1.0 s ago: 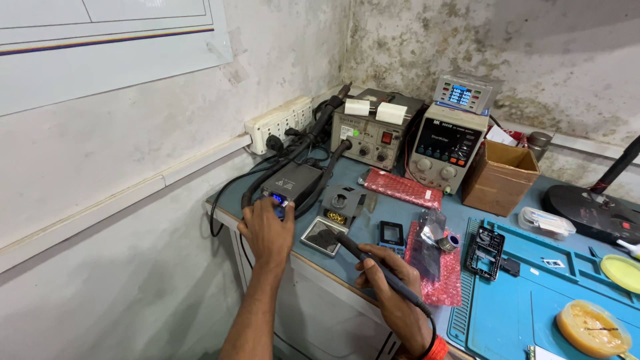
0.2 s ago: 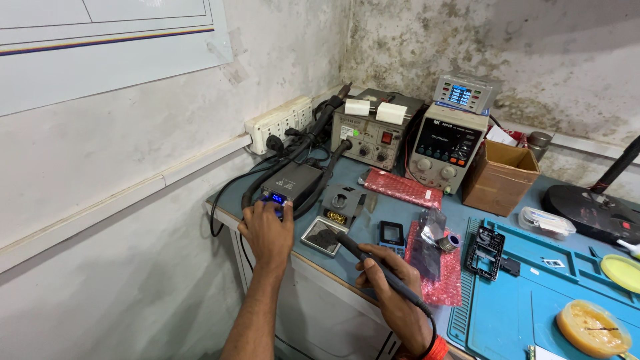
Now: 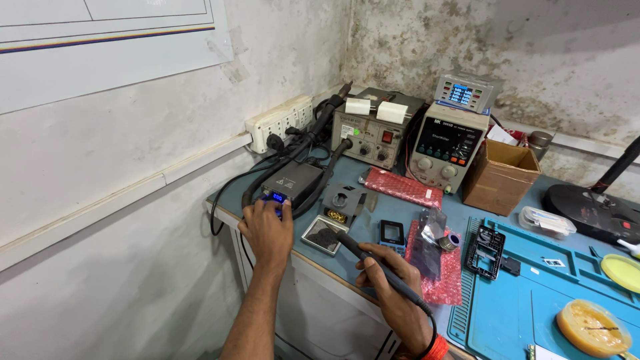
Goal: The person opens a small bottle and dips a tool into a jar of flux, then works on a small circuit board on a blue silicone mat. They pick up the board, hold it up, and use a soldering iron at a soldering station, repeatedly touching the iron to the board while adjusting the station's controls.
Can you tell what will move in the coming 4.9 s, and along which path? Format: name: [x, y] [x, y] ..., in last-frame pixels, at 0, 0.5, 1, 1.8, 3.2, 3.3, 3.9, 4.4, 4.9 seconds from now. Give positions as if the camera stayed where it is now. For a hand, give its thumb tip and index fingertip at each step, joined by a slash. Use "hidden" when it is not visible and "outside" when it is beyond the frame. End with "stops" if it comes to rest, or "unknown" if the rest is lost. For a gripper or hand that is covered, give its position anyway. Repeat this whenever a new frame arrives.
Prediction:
dark gray soldering iron: [380, 270] [379, 269] [369, 256] [333, 235] [340, 231] [340, 231] [342, 239] stops
left hand: [290, 203]/[280, 207] [289, 203]/[281, 207] [290, 204]/[282, 204] [291, 197]/[285, 192] [293, 195]/[287, 193] [292, 195]/[287, 192] [293, 198]/[286, 196] [291, 196]/[286, 197] [289, 201]/[280, 177]
right hand: [367, 259]/[360, 246] [367, 258]/[361, 246] [358, 249]/[355, 234] [325, 239]/[329, 218] [329, 230]/[334, 209] [330, 230]/[334, 209] [330, 234]/[334, 215] stops

